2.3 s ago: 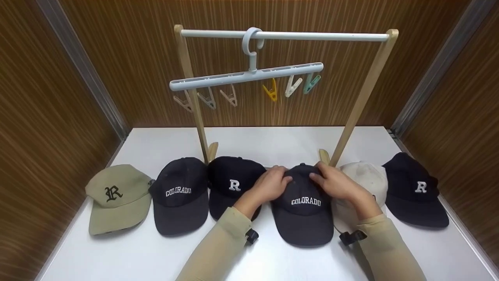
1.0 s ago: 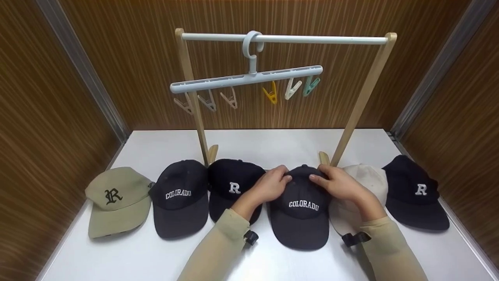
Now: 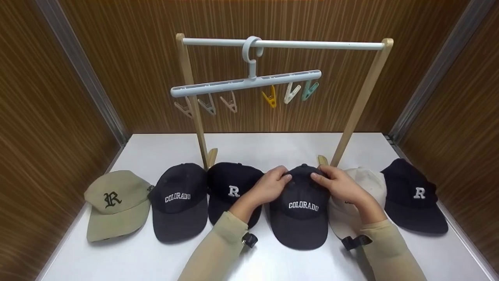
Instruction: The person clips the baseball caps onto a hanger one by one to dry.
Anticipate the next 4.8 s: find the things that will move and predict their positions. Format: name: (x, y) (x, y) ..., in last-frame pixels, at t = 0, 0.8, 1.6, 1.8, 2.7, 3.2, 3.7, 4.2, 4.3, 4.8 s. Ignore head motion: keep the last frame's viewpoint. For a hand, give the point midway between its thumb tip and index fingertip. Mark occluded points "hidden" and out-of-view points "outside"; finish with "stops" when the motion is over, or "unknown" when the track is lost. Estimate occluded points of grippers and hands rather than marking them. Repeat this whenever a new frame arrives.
left hand: (294, 176) (296, 174) (298, 171) (298, 170) (301, 167) stops
right hand: (318, 176) (319, 173) (322, 169) (322, 168) (326, 163) (326, 163) (328, 163) stops

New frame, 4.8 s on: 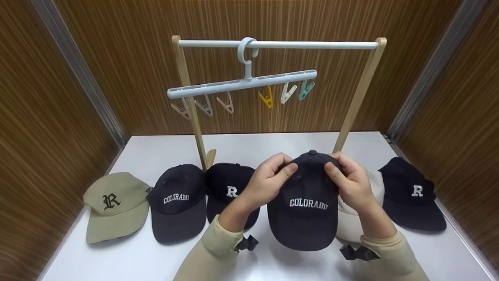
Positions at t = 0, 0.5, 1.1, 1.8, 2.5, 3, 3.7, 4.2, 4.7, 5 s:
dark gray COLORADO baseball cap: (304, 201) (304, 202) (304, 204) (303, 203) (299, 194) (295, 184) (291, 175) (288, 166) (288, 155) (289, 150)
left hand: (301, 167) (303, 169) (303, 171) (302, 169) (297, 159) (293, 150) (287, 143) (286, 134) (286, 122) (286, 118)
right hand: (327, 163) (329, 165) (329, 168) (330, 167) (325, 160) (319, 152) (314, 145) (311, 137) (312, 122) (312, 117)

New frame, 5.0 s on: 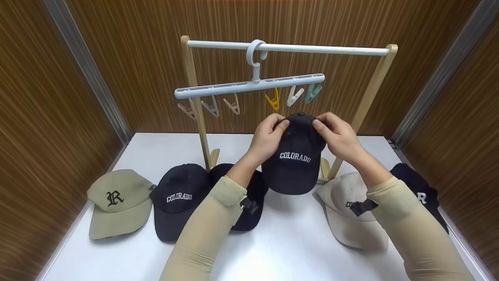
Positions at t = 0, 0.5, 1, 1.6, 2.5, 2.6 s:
right hand: (318, 121) (315, 116) (316, 102) (316, 85) (310, 90) (310, 91)

